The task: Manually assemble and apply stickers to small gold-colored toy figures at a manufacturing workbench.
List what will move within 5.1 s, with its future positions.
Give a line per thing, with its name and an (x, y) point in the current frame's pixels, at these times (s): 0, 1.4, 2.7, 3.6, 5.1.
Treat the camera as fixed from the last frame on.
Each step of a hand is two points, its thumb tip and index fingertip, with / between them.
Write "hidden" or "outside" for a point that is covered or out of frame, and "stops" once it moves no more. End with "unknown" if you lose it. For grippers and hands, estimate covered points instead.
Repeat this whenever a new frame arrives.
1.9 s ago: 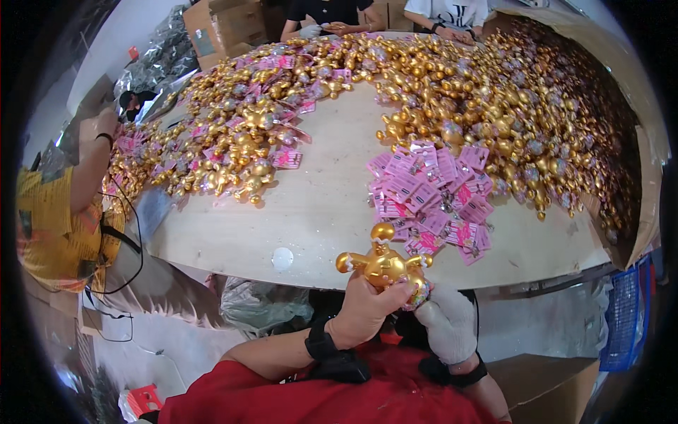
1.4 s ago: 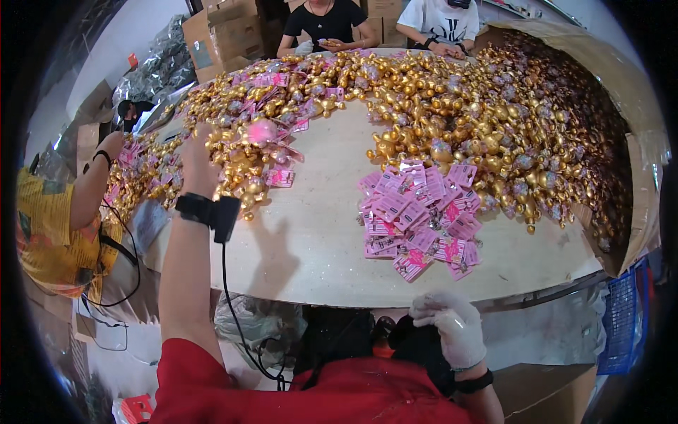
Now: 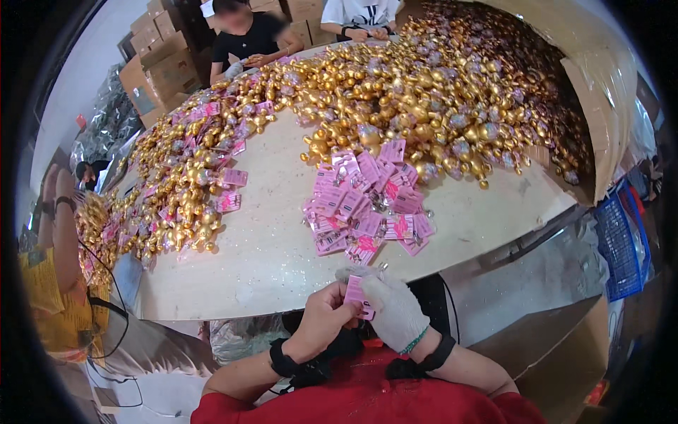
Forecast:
gold toy figure: hidden (320, 149) (338, 296) (348, 349) (227, 250)
left hand: (360, 301)/(361, 300) (310, 159)/(300, 166) (346, 324)/(328, 267) (360, 371)/(348, 336) (232, 237)/(229, 234)
right hand: (363, 287)/(346, 281) (388, 311)/(385, 310) (365, 313)/(357, 311) (391, 347)/(386, 343) (411, 320)/(400, 295)

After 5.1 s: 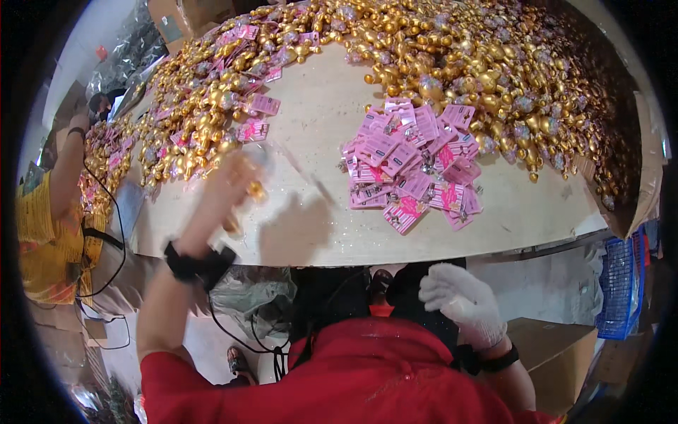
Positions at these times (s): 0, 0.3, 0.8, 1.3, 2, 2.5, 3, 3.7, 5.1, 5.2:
gold toy figure: (244, 185) (223, 95) hidden hidden hidden hidden hidden hidden hidden hidden
pink card tag with keychain: hidden hidden (375, 118) (382, 175) (390, 284) (388, 305) (387, 323) (412, 303) (463, 270) (476, 251)
pile of pink card tags: (411, 164) (411, 164) (411, 164) (411, 164) (411, 164) (411, 164) (411, 164) (411, 164) (419, 158) (423, 151)
left hand: (254, 171)/(249, 167) (264, 125)/(249, 93) (377, 133)/(361, 101) (412, 248)/(404, 198) (376, 247)/(380, 219) (377, 274)/(369, 265) (395, 289)/(390, 273) (330, 210)/(323, 190) (430, 220)/(426, 159) (451, 218)/(443, 156)
right hand: (442, 306)/(434, 274) (421, 317)/(413, 302) (430, 314)/(422, 301) (411, 209)/(398, 205) (372, 259)/(371, 259) (385, 298)/(367, 250) (382, 305)/(373, 274) (405, 279)/(396, 277) (493, 226)/(474, 221) (510, 211)/(489, 203)

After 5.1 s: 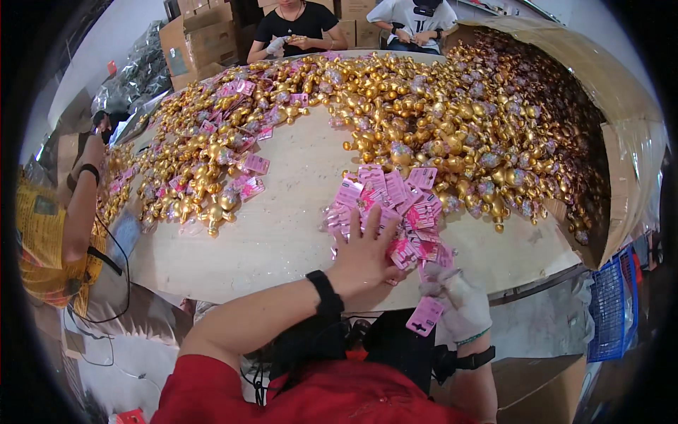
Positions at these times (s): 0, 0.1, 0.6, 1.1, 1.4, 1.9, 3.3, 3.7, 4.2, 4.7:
gold toy figure: hidden hidden hidden hidden hidden (371, 108) (342, 378) (345, 383) (348, 391) (297, 327)
pink card tag with keychain: (425, 316) (438, 299) (465, 281) (454, 295) (453, 294) (452, 293) hidden hidden hidden (357, 355)
pile of pink card tags: (389, 217) (392, 211) (409, 215) (408, 222) (402, 223) stops
left hand: (398, 273)/(394, 219) (417, 270)/(409, 215) (426, 255)/(416, 194) (412, 222)/(413, 177) (401, 158)/(400, 140) (371, 98)/(356, 91) (348, 395)/(355, 372) (348, 398)/(358, 378) (351, 404)/(356, 389) (310, 334)/(314, 318)
right hand: (452, 277)/(435, 273) (470, 262)/(451, 255) (501, 252)/(491, 250) (482, 259)/(473, 254) (489, 263)/(481, 263) (489, 263)/(477, 248) (375, 381)/(381, 378) (371, 389)/(379, 385) (367, 398)/(374, 395) (396, 359)/(389, 340)

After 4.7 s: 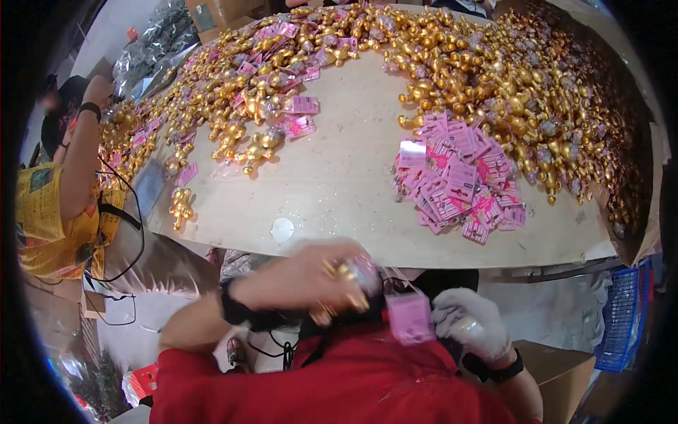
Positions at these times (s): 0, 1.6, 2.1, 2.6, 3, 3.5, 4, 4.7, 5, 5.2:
pink card tag with keychain: hidden (413, 95) (383, 174) (396, 191) (427, 229) (449, 321) (433, 323) hidden hidden hidden
left hand: (361, 293)/(364, 274) (393, 80)/(398, 91) (365, 145)/(369, 153) (380, 159)/(383, 167) (418, 208)/(419, 210) (449, 274)/(455, 266) (426, 293)/(421, 284) (468, 255)/(456, 245) (509, 130)/(506, 113) (510, 121)/(502, 110)
right hand: (448, 325)/(441, 303) (484, 292)/(491, 277) (449, 354)/(451, 351) (501, 312)/(499, 311) (535, 370)/(537, 362) (441, 287)/(439, 249) (426, 304)/(429, 293) (446, 298)/(445, 292) (453, 304)/(451, 299) (464, 302)/(461, 299)

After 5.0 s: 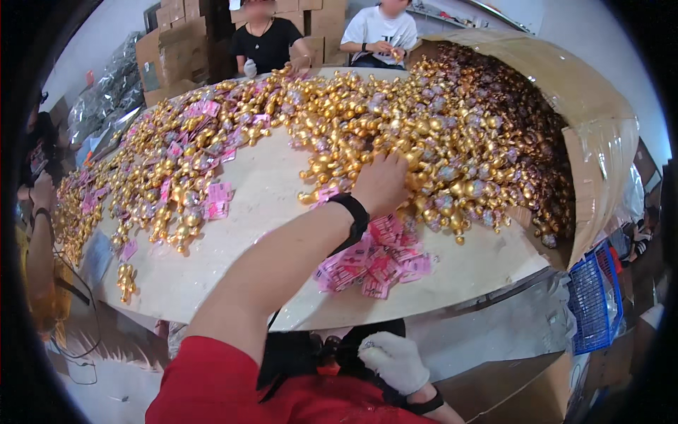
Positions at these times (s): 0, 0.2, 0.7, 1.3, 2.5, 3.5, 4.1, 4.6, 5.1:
gold toy figure: hidden (404, 171) (288, 242) (272, 297) (294, 304) (288, 310) (294, 316) (302, 308) (132, 185)
left hand: (402, 189)/(399, 173) (405, 179)/(398, 170) (283, 259)/(299, 245) (282, 309)/(297, 292) (313, 325)/(313, 311) (310, 331)/(302, 303) (315, 335)/(307, 311) (316, 326)/(313, 309) (153, 189)/(155, 188)
right hand: (364, 355)/(363, 351) (375, 351)/(374, 349) (372, 343)/(367, 342) (324, 343)/(330, 338) (329, 349)/(337, 346) (338, 344)/(345, 342) (334, 347)/(336, 339) (337, 338)/(328, 335) (369, 328)/(362, 328)

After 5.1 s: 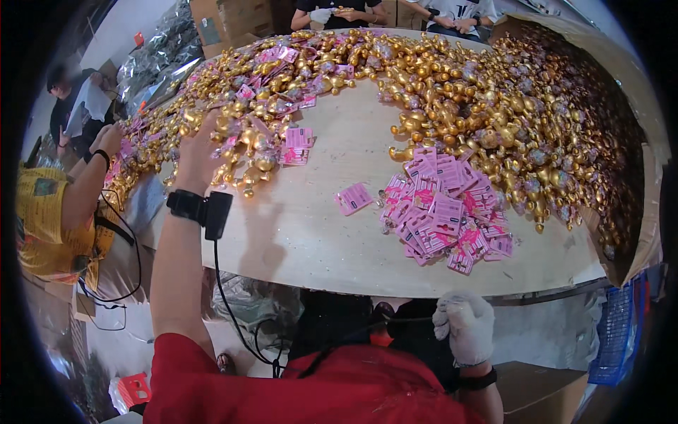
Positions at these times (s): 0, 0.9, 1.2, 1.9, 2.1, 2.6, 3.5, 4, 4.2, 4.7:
gold toy figure: hidden hidden hidden hidden hidden (407, 143) (377, 336) (370, 352) (373, 353) (375, 360)
pink card tag with keychain: (353, 198) (388, 269) (396, 312) hidden hidden hidden hidden hidden hidden hidden
left hand: (224, 126)/(227, 126) (384, 277)/(375, 269) (386, 321)/(377, 301) (395, 316)/(382, 313) (410, 297)/(394, 304) (409, 135)/(393, 138) (352, 330)/(369, 314) (370, 369)/(382, 332) (372, 372)/(380, 334) (376, 379)/(382, 343)
right hand: (451, 304)/(442, 303) (385, 287)/(380, 284) (404, 284)/(393, 282) (394, 325)/(399, 311) (409, 314)/(411, 303) (440, 319)/(434, 315) (427, 338)/(427, 329) (418, 362)/(419, 352) (420, 358)/(421, 354) (416, 369)/(420, 366)

